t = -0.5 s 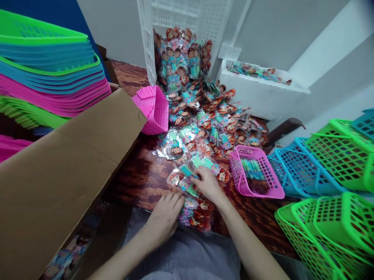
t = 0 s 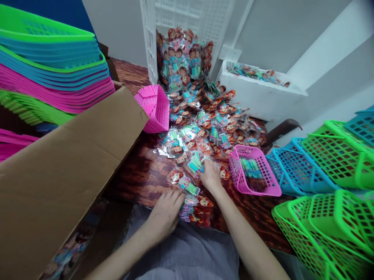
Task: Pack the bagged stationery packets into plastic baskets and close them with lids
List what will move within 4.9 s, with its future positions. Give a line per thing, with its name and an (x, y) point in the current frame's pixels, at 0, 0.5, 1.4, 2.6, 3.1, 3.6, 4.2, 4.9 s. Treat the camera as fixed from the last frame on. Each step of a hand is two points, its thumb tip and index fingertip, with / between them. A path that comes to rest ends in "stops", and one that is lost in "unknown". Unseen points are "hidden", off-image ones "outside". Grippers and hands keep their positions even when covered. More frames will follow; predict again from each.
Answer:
bagged doll stationery packet: (196, 166) (187, 193) hidden hidden hidden hidden hidden hidden
bagged doll stationery packet: (213, 168) (213, 168) (209, 176) (211, 190) (188, 195) hidden hidden hidden
bagged doll stationery packet: hidden (197, 163) (197, 163) (197, 163) (197, 163) (201, 162) (202, 181) (201, 167)
left hand: (173, 214)/(186, 198) (179, 209)/(185, 202) (176, 214)/(189, 199) (174, 214)/(189, 199) (180, 211)/(189, 201) (174, 214)/(190, 197) stops
right hand: (204, 172)/(202, 166) (193, 196)/(187, 194) (212, 181)/(212, 177) (214, 196)/(212, 176) (189, 194)/(185, 196) (199, 166)/(199, 161) (215, 177)/(207, 175) (205, 173)/(202, 171)

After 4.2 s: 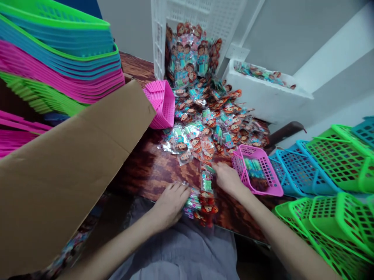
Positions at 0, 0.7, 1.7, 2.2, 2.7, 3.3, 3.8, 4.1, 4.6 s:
bagged doll stationery packet: (207, 177) (207, 163) (195, 184) hidden hidden hidden hidden hidden hidden
bagged doll stationery packet: hidden hidden hidden hidden (182, 138) (192, 173) (196, 181) (193, 184) (193, 187)
left hand: (180, 208)/(192, 194) (180, 210)/(192, 194) (184, 205)/(190, 191) (184, 205)/(196, 186) (184, 211)/(193, 187) (182, 210)/(193, 186) (181, 208)/(193, 190) stops
right hand: (220, 174)/(211, 172) (209, 170)/(207, 168) (204, 190)/(196, 185) (193, 169)/(194, 171) (186, 146)/(185, 142) (197, 177)/(198, 174) (200, 180)/(200, 183) (203, 186)/(196, 185) (196, 180)/(196, 182)

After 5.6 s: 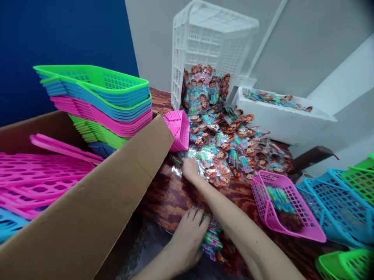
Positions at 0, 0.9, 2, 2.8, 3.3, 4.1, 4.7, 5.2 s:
stack of bagged stationery packets: (213, 240) (217, 235) (219, 233) (240, 202) (307, 207) (282, 202) stops
bagged doll stationery packet: (178, 163) (212, 195) hidden hidden hidden hidden hidden hidden
left hand: (202, 249)/(211, 217) (198, 247)/(210, 217) (199, 238)/(217, 211) (251, 212)/(238, 199) (325, 203)/(315, 200) (292, 203)/(275, 184) (284, 189)/(281, 190) (277, 198)/(280, 184)
right hand: (184, 165)/(182, 163) (221, 206)/(214, 195) (258, 212)/(251, 213) (267, 203)/(258, 194) (332, 203)/(300, 192) (292, 199)/(286, 197) (305, 201)/(293, 193) (283, 197)/(281, 188)

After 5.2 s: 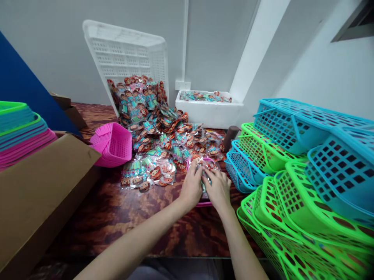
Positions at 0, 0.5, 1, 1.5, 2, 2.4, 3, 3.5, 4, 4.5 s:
stack of bagged stationery packets: (204, 179) (204, 175) (202, 185) (202, 186) (200, 187) (199, 187) (201, 186) (200, 188) (200, 190) (199, 192)
pink plastic basket: (204, 184) (204, 184) (201, 183) (196, 183) (196, 183) (196, 183) (196, 183) (196, 183) (196, 188) (201, 192)
left hand: (198, 179)/(201, 166) (208, 183)/(212, 173) (203, 187)/(205, 184) (191, 183)/(202, 180) (198, 189)/(203, 188) (197, 189)/(201, 184) (196, 195)/(196, 196) (198, 195)/(201, 184) (195, 190)/(198, 184) (191, 191)/(197, 180)
right hand: (204, 176)/(204, 169) (212, 179)/(208, 171) (206, 182)/(202, 172) (211, 179)/(206, 175) (210, 182)/(201, 180) (210, 190)/(207, 193) (212, 187)/(212, 193) (210, 188)/(205, 184) (209, 185)/(202, 178) (201, 203)/(194, 192)

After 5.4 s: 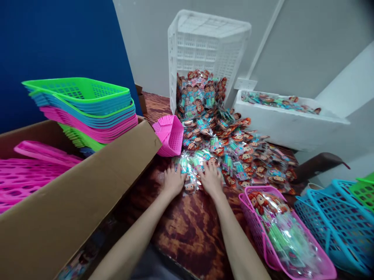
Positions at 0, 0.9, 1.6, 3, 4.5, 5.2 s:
small stack of bagged stationery packets: hidden (192, 211) (183, 201) (173, 223) (180, 260) (184, 263)
bagged doll stationery packet: hidden (206, 199) (206, 186) (212, 219) (184, 251) (188, 251)
left hand: (185, 173)/(181, 165) (183, 202)/(189, 200) (172, 205)/(179, 203) (160, 222)/(163, 216) (171, 262)/(169, 230) (172, 265)/(175, 231)
right hand: (200, 172)/(203, 164) (212, 203)/(210, 200) (210, 191)/(210, 183) (213, 225)/(210, 214) outside/(185, 247) outside/(189, 250)

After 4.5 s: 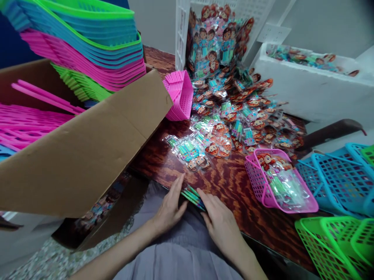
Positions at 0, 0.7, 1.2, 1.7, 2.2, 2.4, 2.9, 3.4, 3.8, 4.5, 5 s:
small stack of bagged stationery packets: (192, 198) (195, 200) (199, 200) (188, 181) (191, 182) (191, 185) (194, 185) (194, 184) (204, 181) (201, 199) (202, 200)
bagged doll stationery packet: hidden hidden hidden (205, 147) (191, 170) (194, 177) hidden hidden hidden hidden hidden
bagged doll stationery packet: hidden hidden hidden hidden hidden hidden (208, 127) (209, 134) (221, 165) (230, 168) (225, 171)
left hand: (184, 200)/(183, 178) (185, 202)/(189, 179) (193, 195)/(193, 196) (179, 180)/(184, 179) (182, 182)/(187, 181) (182, 180)/(191, 172) (184, 181)/(189, 179) (189, 188)/(193, 180) (198, 181)/(199, 178) (195, 197)/(197, 196) (194, 198)/(200, 196)
right hand: (208, 212)/(197, 190) (215, 213)/(199, 193) (206, 165)/(203, 162) (208, 153)/(208, 149) (199, 171)/(195, 172) (196, 177)/(192, 179) (217, 128)/(214, 128) (215, 139)/(211, 136) (224, 173)/(223, 164) (234, 178)/(228, 175) (230, 181)/(222, 175)

